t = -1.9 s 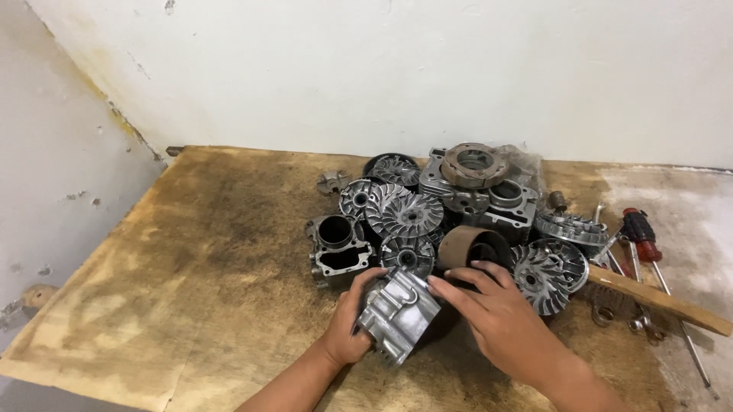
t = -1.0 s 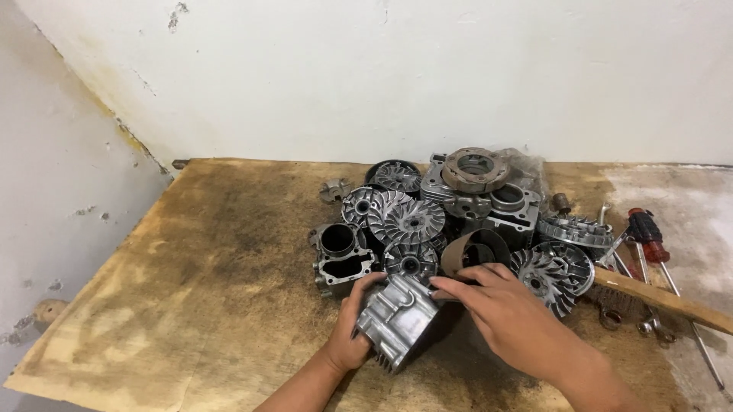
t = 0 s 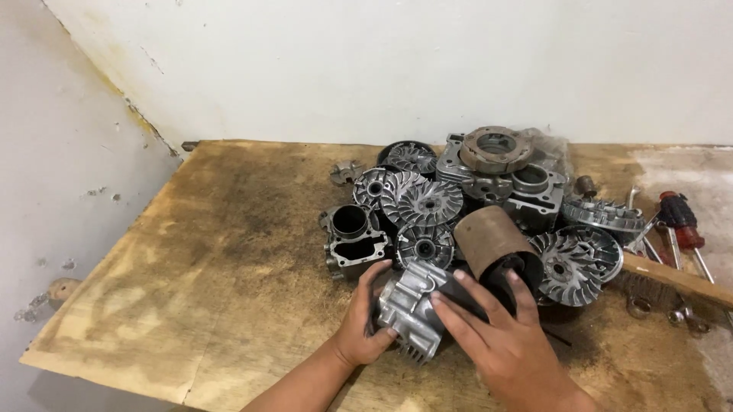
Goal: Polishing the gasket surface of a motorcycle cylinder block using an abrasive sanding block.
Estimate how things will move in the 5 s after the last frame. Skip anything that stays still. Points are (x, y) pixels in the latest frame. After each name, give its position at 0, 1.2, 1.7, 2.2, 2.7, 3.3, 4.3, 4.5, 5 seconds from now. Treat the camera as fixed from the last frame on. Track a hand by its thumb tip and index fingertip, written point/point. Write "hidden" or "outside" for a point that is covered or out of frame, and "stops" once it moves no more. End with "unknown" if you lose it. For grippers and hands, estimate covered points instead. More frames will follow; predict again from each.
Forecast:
curled brown sandpaper roll: (495, 254) (496, 241) (492, 243) (503, 246) (500, 248) (490, 257) (469, 268) stops
left hand: (403, 327)/(390, 260) (404, 338)/(389, 264) (402, 332)/(388, 261) (411, 346)/(393, 268) (409, 335)/(391, 263) (400, 331)/(388, 262) stops
right hand: (457, 335)/(437, 299) (468, 305)/(451, 287) (471, 310)/(455, 278) (473, 332)/(447, 295) (472, 336)/(443, 297) (459, 335)/(436, 312) (446, 355)/(432, 337) (455, 352)/(442, 337) (448, 349)/(437, 334)

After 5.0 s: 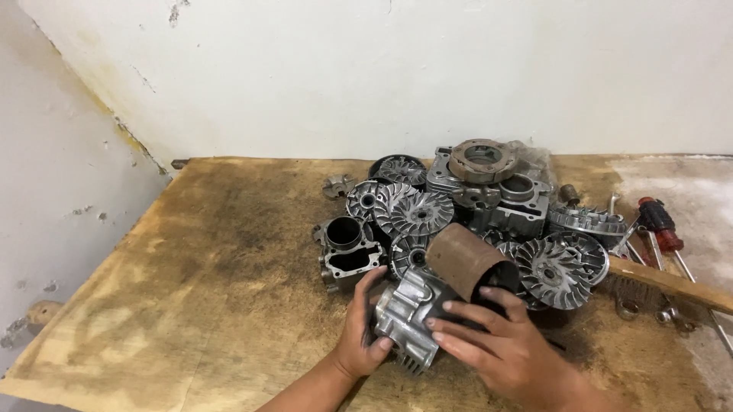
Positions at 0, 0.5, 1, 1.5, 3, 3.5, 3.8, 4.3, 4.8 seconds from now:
finned silver motorcycle cylinder block: (410, 317) (408, 318) (408, 317) (408, 318) (407, 314) (429, 311) (439, 314) (435, 333) (429, 334)
curled brown sandpaper roll: (470, 269) (460, 278) (460, 266) (465, 265) (476, 241) (536, 242) (530, 246) (486, 270) (512, 320)
left hand: (395, 334)/(383, 266) (395, 337)/(384, 267) (392, 334)/(381, 265) (394, 334)/(382, 266) (391, 251)/(419, 281) (426, 306)/(393, 233) (437, 333)/(398, 249) (443, 384)/(408, 294) (432, 387)/(405, 307)
right hand: (449, 352)/(437, 337) (442, 366)/(432, 350) (458, 338)/(434, 323) (457, 349)/(428, 318) (465, 319)/(435, 297) (498, 296)/(481, 281) (485, 310)/(469, 296) (474, 345)/(449, 331) (475, 401)/(455, 370)

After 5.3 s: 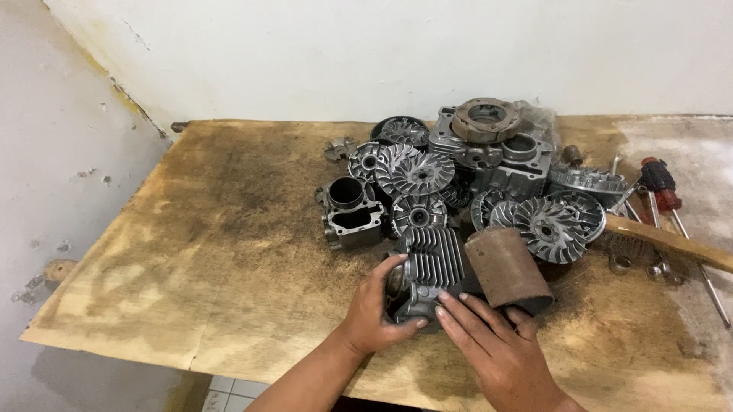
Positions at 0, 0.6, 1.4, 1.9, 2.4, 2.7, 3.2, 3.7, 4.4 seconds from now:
finned silver motorcycle cylinder block: (426, 275) (421, 273) (421, 273) (423, 273) (426, 272) (421, 272) (420, 273) (411, 278) (423, 277)
curled brown sandpaper roll: (506, 272) (496, 265) (493, 274) (505, 281) (510, 288) (486, 277) (488, 292) (469, 280) (495, 258)
right hand: (468, 346)/(441, 311) (455, 336)/(431, 316) (464, 354)/(439, 322) (471, 357)/(450, 326) (477, 359)/(451, 326) (457, 347)/(431, 316) (463, 345)/(432, 317) (446, 338)/(420, 316) (473, 331)/(464, 316)

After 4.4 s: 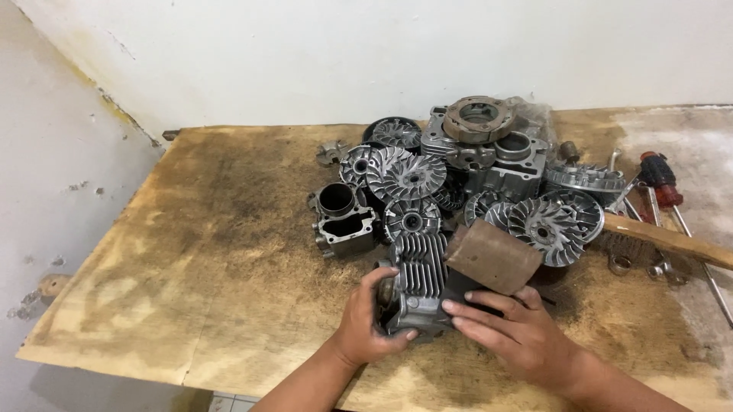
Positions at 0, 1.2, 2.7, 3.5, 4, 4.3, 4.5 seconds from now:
finned silver motorcycle cylinder block: (416, 284) (423, 248) (419, 264) stops
curled brown sandpaper roll: (490, 262) (506, 202) (470, 226) (486, 185) (506, 183) (501, 183) (486, 183)
left hand: (417, 331)/(397, 269) (420, 301)/(399, 225) (415, 293)/(407, 233) (416, 285)/(400, 225) (414, 285)/(397, 225) (414, 291)/(401, 228) (414, 292)/(402, 230)
right hand: (468, 338)/(459, 324) (486, 266)/(462, 254) (466, 294)/(448, 287) (476, 250)/(450, 232) (492, 243)/(467, 235) (485, 245)/(462, 234) (475, 246)/(450, 235)

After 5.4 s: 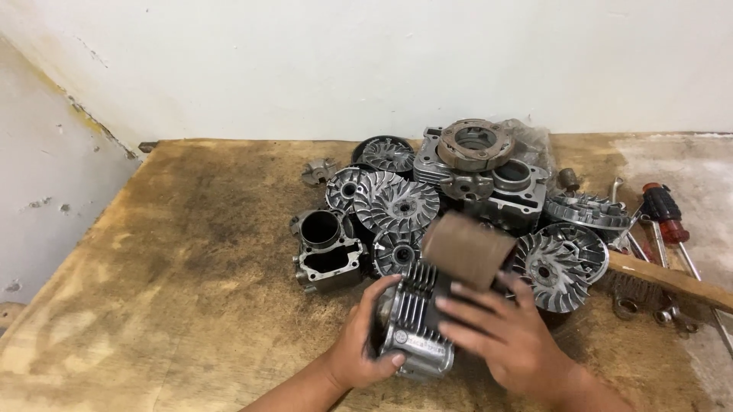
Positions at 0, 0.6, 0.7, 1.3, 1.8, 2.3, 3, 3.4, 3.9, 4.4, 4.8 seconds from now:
finned silver motorcycle cylinder block: (419, 322) (417, 327) (419, 327) (422, 331) (421, 337) (420, 348) (432, 354) (433, 360) (428, 361) (425, 353) (422, 339)
curled brown sandpaper roll: (467, 255) (456, 271) (461, 261) (460, 254) (463, 264) (457, 282) (487, 259) (479, 288) (477, 302) (463, 292) (463, 278)
left hand: (408, 355)/(401, 275) (408, 354)/(399, 275) (408, 355)/(401, 275) (412, 363)/(397, 275) (419, 374)/(390, 270) (422, 382)/(384, 275) (421, 400)/(391, 283) (422, 406)/(401, 297) (419, 404)/(397, 295) (417, 391)/(391, 285) (416, 375)/(388, 272)
right hand: (469, 325)/(441, 324) (475, 339)/(440, 331) (464, 324)/(435, 311) (463, 346)/(434, 313) (448, 370)/(426, 329) (455, 387)/(426, 356) (464, 342)/(442, 316) (470, 366)/(439, 342) (464, 388)/(439, 362) (448, 395)/(430, 358) (459, 372)/(441, 345)

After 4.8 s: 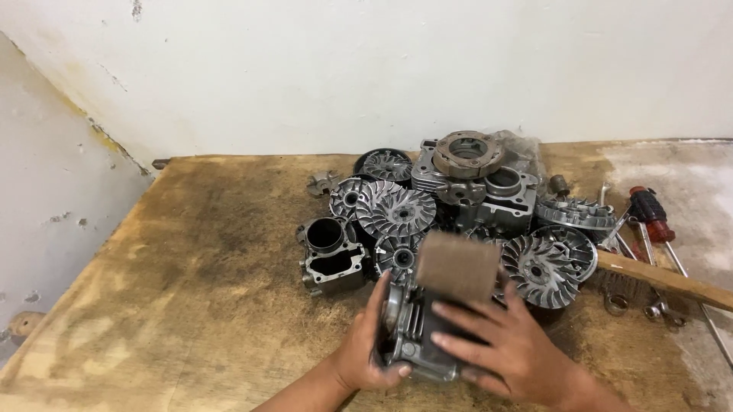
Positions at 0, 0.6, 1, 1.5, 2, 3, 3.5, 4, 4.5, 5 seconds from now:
finned silver motorcycle cylinder block: (419, 330) (414, 324) (412, 322) (412, 324) (414, 327) (430, 335) (429, 351) (437, 351) (440, 340) (433, 333)
curled brown sandpaper roll: (457, 274) (456, 297) (455, 278) (447, 284) (445, 282) (440, 336) (442, 308) (467, 258) (483, 254) (488, 253)
left hand: (414, 363)/(387, 269) (406, 345)/(384, 262) (402, 340)/(384, 261) (402, 342)/(385, 260) (408, 350)/(385, 264) (421, 381)/(397, 279) (427, 381)/(384, 274) (435, 393)/(388, 282) (437, 380)/(391, 273) (430, 368)/(385, 265)
right hand: (455, 363)/(437, 336) (471, 365)/(444, 340) (462, 349)/(443, 325) (456, 354)/(437, 327) (466, 355)/(442, 328) (467, 376)/(458, 367) (460, 368)/(436, 336) (459, 347)/(440, 310) (473, 324)/(459, 287) (472, 332)/(463, 291)

